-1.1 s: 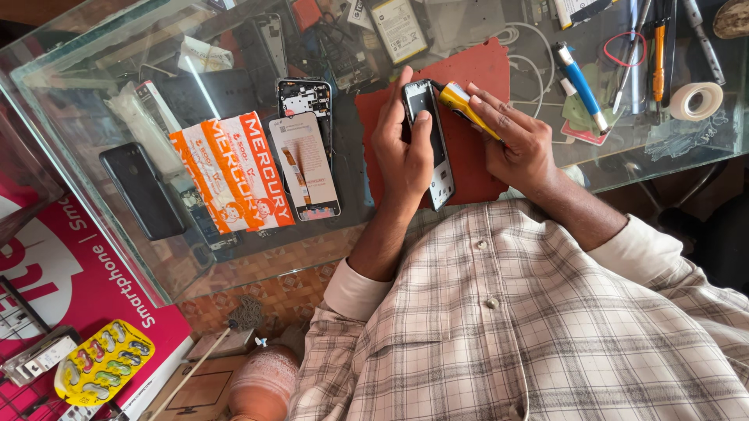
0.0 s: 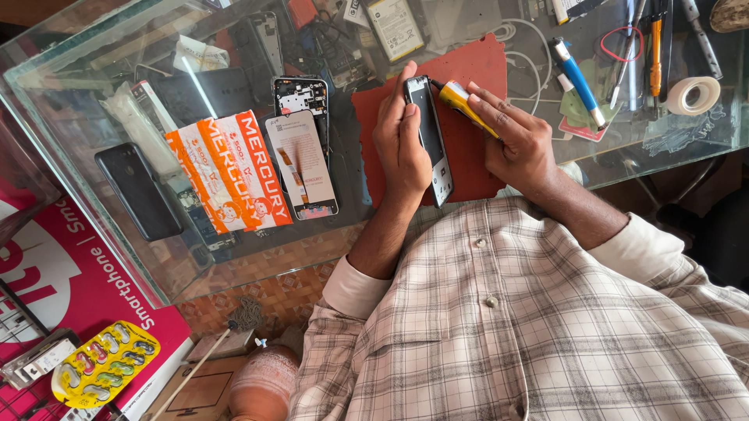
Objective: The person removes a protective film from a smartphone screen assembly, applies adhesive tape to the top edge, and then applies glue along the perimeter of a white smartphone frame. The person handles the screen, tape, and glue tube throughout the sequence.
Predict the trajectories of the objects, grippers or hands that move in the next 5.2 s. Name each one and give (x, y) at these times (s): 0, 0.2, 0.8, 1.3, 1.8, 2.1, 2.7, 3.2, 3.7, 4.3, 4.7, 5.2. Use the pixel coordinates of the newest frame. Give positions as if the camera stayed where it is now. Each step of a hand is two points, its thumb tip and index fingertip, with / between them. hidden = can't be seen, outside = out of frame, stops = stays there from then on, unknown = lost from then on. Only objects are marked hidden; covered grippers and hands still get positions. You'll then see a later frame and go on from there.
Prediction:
smartphone frame: (429, 139) (430, 139) (430, 139) (430, 138) (429, 137) (424, 127) (437, 120) (451, 118) stops
yellow glue tube: (469, 110) (470, 110) (472, 113) (474, 115) (507, 107) (475, 98) (488, 105) (489, 105) (485, 93) (483, 93) (485, 98) (485, 105)
left hand: (409, 109)/(406, 67) (408, 108)/(406, 66) (410, 107)/(407, 66) (410, 107)/(408, 65) (434, 136)/(398, 85) (425, 121)/(394, 72) (433, 117)/(409, 82) (445, 114)/(432, 73) (440, 114)/(427, 72) stops
right hand: (499, 132)/(469, 96) (499, 131)/(471, 96) (500, 133)/(473, 101) (501, 133)/(475, 104) (511, 119)/(510, 84) (487, 117)/(484, 75) (490, 116)/(488, 83) (500, 119)/(497, 85) (499, 108)/(491, 76) (501, 111)/(489, 76) (503, 116)/(490, 84) (506, 121)/(491, 91)

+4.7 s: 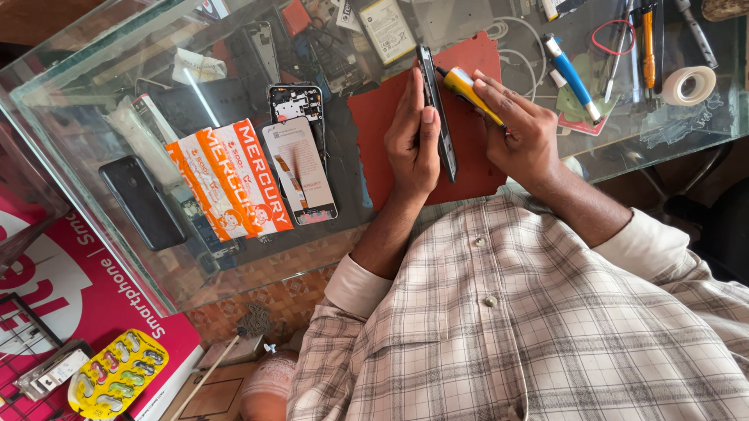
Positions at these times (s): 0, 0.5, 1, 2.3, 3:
yellow glue tube: (474, 96) (475, 103) (477, 109) (481, 126) (484, 138)
right hand: (494, 113)/(478, 82) (497, 118)/(479, 90) (498, 123)/(481, 95) (509, 144)/(485, 112) (513, 156)/(488, 126)

